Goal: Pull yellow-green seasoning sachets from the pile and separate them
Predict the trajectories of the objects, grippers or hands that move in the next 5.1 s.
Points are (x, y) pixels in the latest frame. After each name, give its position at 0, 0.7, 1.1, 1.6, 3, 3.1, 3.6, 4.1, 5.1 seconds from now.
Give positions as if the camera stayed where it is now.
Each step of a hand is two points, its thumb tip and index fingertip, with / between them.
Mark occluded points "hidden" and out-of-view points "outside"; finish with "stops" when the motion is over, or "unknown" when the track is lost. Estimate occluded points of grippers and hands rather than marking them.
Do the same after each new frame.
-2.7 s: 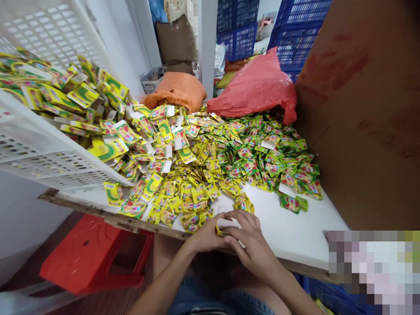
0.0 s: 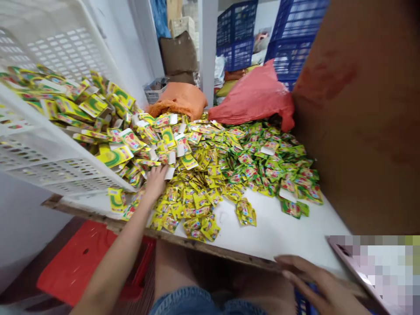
small yellow-green carton: hidden (187, 212) (214, 236) (222, 241) (225, 230) (223, 235) (226, 249) (228, 244) (229, 243)
green seasoning sachets: (290, 208) (286, 216) (245, 211) (233, 218) hidden hidden hidden hidden hidden
left hand: (165, 178)/(170, 165) (196, 206)/(188, 199) (227, 235)/(224, 227) (240, 250)/(239, 230) (232, 241)/(224, 220) (222, 235)/(214, 220) (222, 243)/(223, 236) (221, 247)/(224, 236) (225, 256)/(230, 244)
right hand: (285, 269)/(278, 258) (279, 213)/(282, 212) (245, 214)/(242, 207) (234, 222)/(232, 214) (234, 239)/(227, 234) (236, 239)/(232, 231) (236, 246)/(231, 240) (238, 248)/(232, 240) (236, 255)/(230, 243)

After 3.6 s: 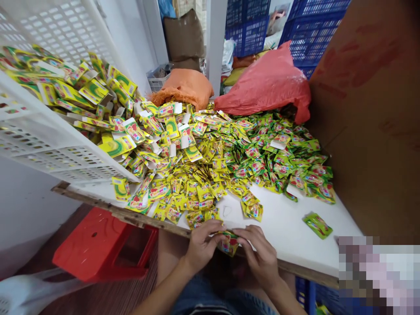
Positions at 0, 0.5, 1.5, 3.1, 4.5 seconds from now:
small yellow-green carton: (193, 153) (193, 153) (193, 153) hidden (212, 208)
left hand: (224, 237)/(225, 230) (222, 241)/(226, 230) (226, 249)/(233, 239) (189, 155)/(194, 151) (222, 211)/(221, 202)
right hand: (239, 241)/(234, 234) (241, 243)/(234, 234) (238, 250)/(233, 237) (268, 252)/(262, 240) (248, 196)/(251, 197)

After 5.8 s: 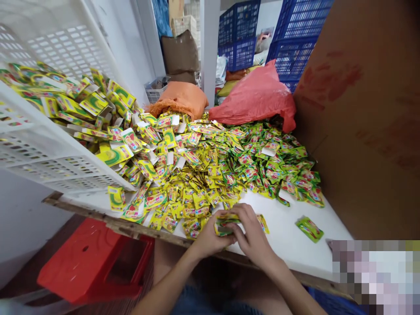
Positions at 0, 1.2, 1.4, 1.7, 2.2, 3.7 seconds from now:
small yellow-green carton: (224, 227) (221, 230) (221, 230) (219, 232) (220, 237) (219, 253)
left hand: (239, 240)/(232, 217) (235, 241)/(230, 212) (235, 242)/(230, 212) (235, 245)/(230, 213) (215, 239)/(212, 228) (214, 240)/(220, 235)
right hand: (237, 223)/(230, 216) (227, 230)/(219, 223) (227, 228)/(224, 223) (225, 232)/(221, 231) (231, 240)/(230, 231) (229, 244)/(225, 238)

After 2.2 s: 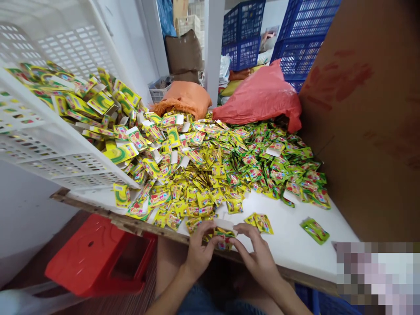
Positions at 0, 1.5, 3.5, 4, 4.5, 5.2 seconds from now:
small yellow-green carton: (224, 235) (222, 250) hidden hidden hidden hidden
small yellow-green carton: (159, 197) (159, 197) hidden (216, 232) (212, 230) (220, 237)
green seasoning sachets: (315, 231) (315, 231) (315, 231) (315, 231) (311, 222) (266, 219)
left hand: (219, 237)/(215, 226) (218, 238)/(223, 233) (159, 208)/(165, 190) (210, 234)/(224, 231) (220, 226)/(221, 220) (229, 233)/(228, 226)

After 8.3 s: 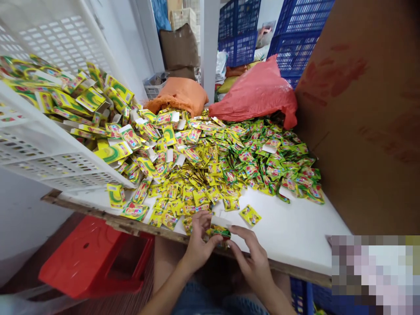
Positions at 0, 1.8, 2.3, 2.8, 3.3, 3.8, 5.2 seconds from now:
small yellow-green carton: (135, 211) (135, 211) (161, 224) (203, 244) (205, 243) (208, 235) (221, 237)
green seasoning sachets: hidden hidden hidden hidden (231, 176) (255, 211) (245, 225)
yellow seasoning sachet: (250, 215) (250, 215) (250, 215) (250, 215) (250, 215) (249, 215) (237, 239)
left hand: (220, 235)/(210, 213) (183, 214)/(183, 200) (155, 209)/(137, 198) (208, 234)/(203, 211) (207, 223)/(207, 222) (216, 224)/(217, 220) (240, 233)/(237, 222)

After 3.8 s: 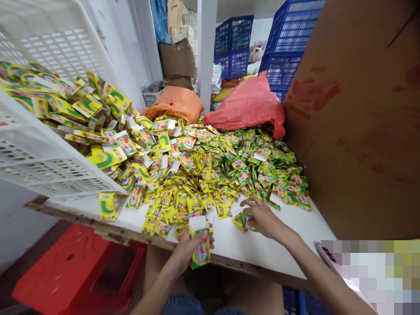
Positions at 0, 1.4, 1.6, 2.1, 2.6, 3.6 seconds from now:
small yellow-green carton: (199, 243) (212, 245) (213, 244) (210, 244) (207, 241) (203, 242)
green seasoning sachets: (247, 219) (236, 233) (239, 229) (234, 227) (210, 232) hidden
yellow seasoning sachet: (240, 222) (228, 246) (231, 239) (225, 234) hidden hidden
left hand: (208, 231)/(210, 227) (230, 241)/(228, 230) (229, 246)/(227, 230) (230, 254)/(224, 232) (225, 252)/(219, 224) (201, 243)/(203, 238)
right hand: (247, 222)/(245, 223) (235, 231)/(234, 230) (238, 229)/(235, 226) (229, 229)/(228, 217) (220, 239)/(207, 221) (214, 245)/(206, 238)

